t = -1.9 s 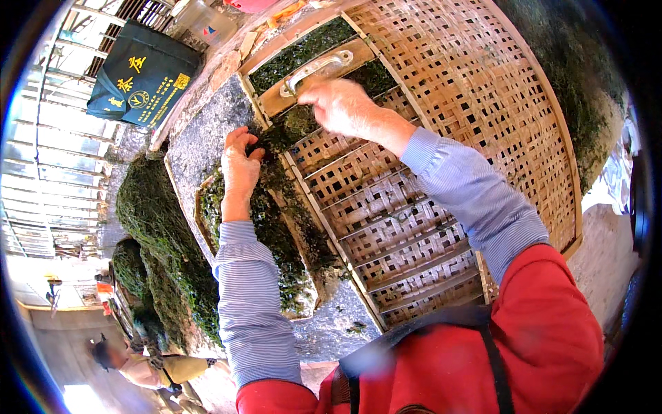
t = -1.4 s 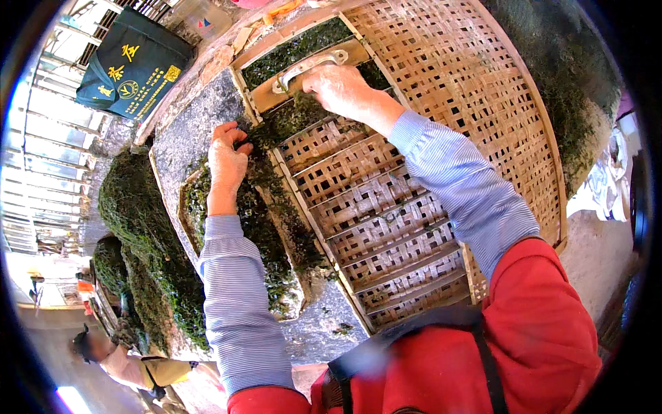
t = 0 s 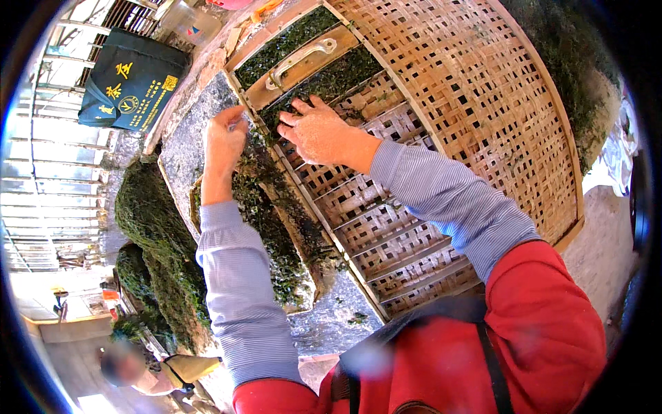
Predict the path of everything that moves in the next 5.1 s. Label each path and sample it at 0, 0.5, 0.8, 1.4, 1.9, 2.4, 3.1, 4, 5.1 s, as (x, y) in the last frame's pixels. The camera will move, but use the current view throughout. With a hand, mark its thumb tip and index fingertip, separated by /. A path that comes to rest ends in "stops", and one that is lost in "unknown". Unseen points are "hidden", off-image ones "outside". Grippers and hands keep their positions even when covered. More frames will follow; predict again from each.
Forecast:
wooden press board with metal handle: (302, 66) (302, 66) (302, 66) (302, 66) (302, 66) (302, 66) (302, 66) (301, 68) (307, 88)
bundle of green seaweed: (322, 87) (316, 92) (308, 94) (310, 93) (310, 93) (310, 93) (299, 102) (314, 93) (299, 75)
left hand: (246, 123)/(242, 108) (257, 146)/(260, 138) (266, 97)/(268, 91) (180, 153)/(174, 141) (213, 214)/(207, 202) (281, 159)/(272, 142) (298, 147)/(291, 137) (286, 143)/(293, 119) (331, 113)/(281, 77)
right hand: (301, 144)/(284, 126) (328, 102)/(330, 93) (328, 110)/(329, 103) (277, 164)/(276, 147) (276, 110)/(273, 111) (331, 30)/(328, 30) (334, 104)/(327, 94) (341, 62)/(333, 54) (330, 69)/(324, 61)

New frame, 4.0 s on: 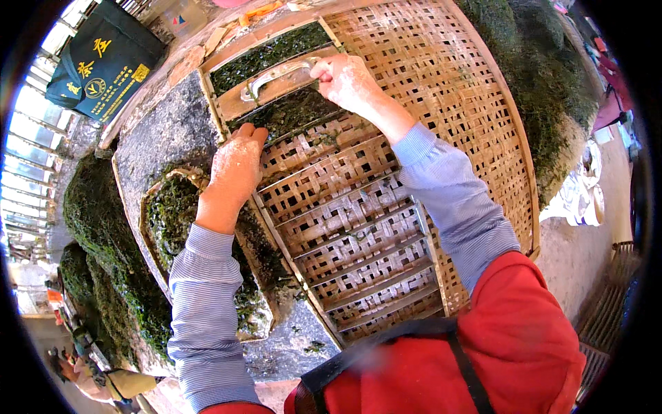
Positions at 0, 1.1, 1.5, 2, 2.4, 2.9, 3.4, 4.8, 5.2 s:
wooden press board with metal handle: (280, 83) (286, 105) (282, 121) (289, 112) (307, 108) (274, 134) stops
bundle of green seaweed: (291, 112) (278, 91) (274, 84) stops
long bundle of green seaweed: hidden hidden hidden hidden hidden hidden (160, 329) (114, 340) (86, 320)
left hand: (250, 161)/(261, 136) (304, 136)/(260, 88) (175, 107)/(177, 91) (284, 99)/(255, 81) (295, 92)/(272, 82) (182, 342)/(174, 326) (188, 381)/(186, 376) (83, 338)/(92, 306) (113, 339)/(112, 326)
right hand: (322, 83)/(315, 74) (313, 90)/(310, 80) (301, 105)/(296, 101) (296, 104)/(284, 81) (315, 96)/(299, 77) (187, 219)/(150, 207) (162, 324)/(157, 322) (102, 330)/(90, 328) (60, 303)/(52, 293)

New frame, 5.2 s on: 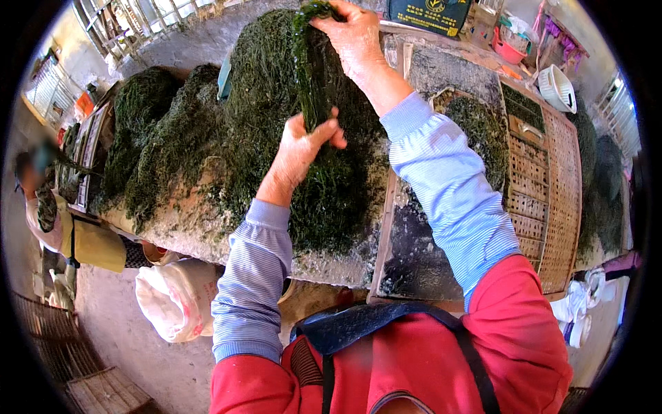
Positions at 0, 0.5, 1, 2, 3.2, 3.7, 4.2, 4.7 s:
long bundle of green seaweed: (316, 72) (310, 159) (293, 136) (302, 80) (275, 131) (468, 145) (563, 190) (534, 150)
left hand: (337, 123)/(337, 115) (293, 79)/(309, 89) (257, 58)/(279, 60) outside/(293, 7) (229, 86)/(250, 87) (465, 73)/(467, 100) (564, 197)/(559, 199) (524, 144)/(519, 146)
right hand: (310, 23)/(311, 8) (295, 136)/(293, 124) (326, 181)/(328, 184) (314, 156)/(324, 99) (333, 223)/(328, 213) (487, 182)/(440, 188) (574, 176)/(571, 175) (554, 151)/(553, 151)

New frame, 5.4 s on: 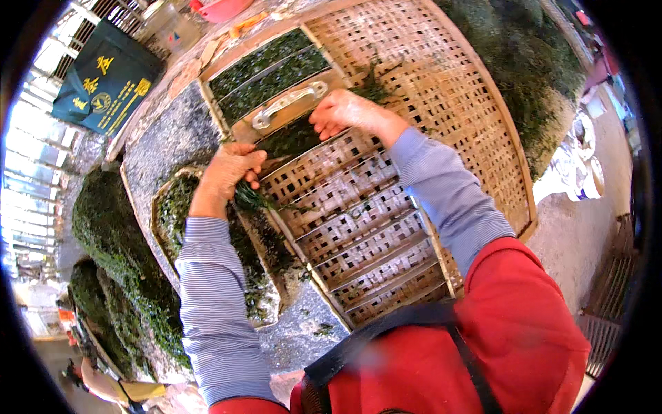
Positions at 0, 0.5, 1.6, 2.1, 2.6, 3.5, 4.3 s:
long bundle of green seaweed: (294, 139) (284, 147) (297, 139) (289, 145) (283, 146) (314, 126) (327, 119)
left hand: (265, 153)/(261, 159) (186, 180)/(196, 160) (292, 163)/(275, 148) (238, 162)/(235, 151) (178, 213)/(170, 204) (227, 182)/(229, 163) (262, 163)/(265, 155)
right hand: (313, 117)/(314, 125) (320, 120)/(321, 121) (307, 122)/(304, 115) (321, 143)/(325, 126) (318, 157)/(324, 127) (283, 186)/(268, 168) (289, 163)/(289, 160)

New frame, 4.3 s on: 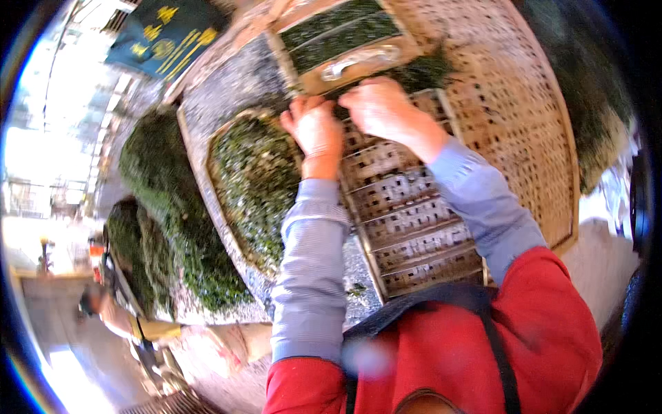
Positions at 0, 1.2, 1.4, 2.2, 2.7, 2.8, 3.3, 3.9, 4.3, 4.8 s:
long bundle of green seaweed: (398, 81) (379, 89) (389, 85) (367, 93) (360, 98) (349, 100) (345, 100) (374, 91) (392, 81) (376, 87)
left hand: (328, 112)/(332, 105) (345, 120)/(349, 102) (366, 93)/(376, 78) (417, 102)/(426, 81) (423, 112)/(418, 97) (407, 98)/(405, 92) (390, 100)/(402, 83) (332, 99)/(336, 94) (326, 104)/(328, 101) (320, 143)/(317, 126)
right hand: (356, 116)/(357, 113) (422, 78)/(413, 72) (421, 91)/(414, 81) (447, 75)/(434, 56) (406, 65)/(406, 63) (409, 82)/(410, 75) (422, 89)/(424, 81) (423, 100)/(424, 96) (357, 123)/(359, 114) (357, 126)/(359, 108)

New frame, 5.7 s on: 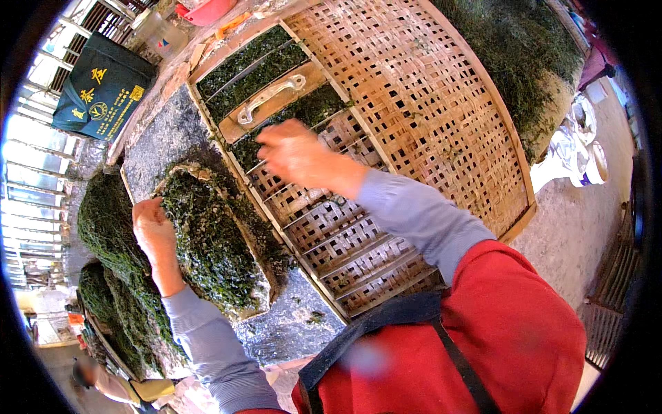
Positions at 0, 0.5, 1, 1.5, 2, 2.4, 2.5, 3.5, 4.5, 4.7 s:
wooden press board with metal handle: (272, 101) (272, 101) (272, 101) (272, 101) (272, 101) (263, 106) (269, 100) (272, 142) stops
long bundle of green seaweed: (300, 115) (285, 124) (315, 108) (305, 114) (261, 139) (284, 130) (284, 130) hidden hidden hidden
small tuft of green seaweed: hidden hidden hidden hidden hidden hidden hidden hidden (170, 326) (156, 339)
left hand: (156, 211)/(156, 202) (262, 171)/(257, 154) (280, 161)/(266, 149) (278, 166)/(263, 146) (291, 145)/(290, 119) (272, 149)/(272, 125) (248, 150)/(240, 128) (275, 163)/(236, 131) (210, 366)/(203, 362) (186, 357)/(182, 354)
right hand: (273, 159)/(274, 152) (337, 103)/(343, 101) (266, 165)/(270, 162) (248, 159)/(243, 149) (299, 93)/(291, 90) (266, 108)/(260, 94) (269, 107)/(262, 98) (287, 111)/(286, 80) (172, 325)/(168, 316) (155, 334)/(150, 330)

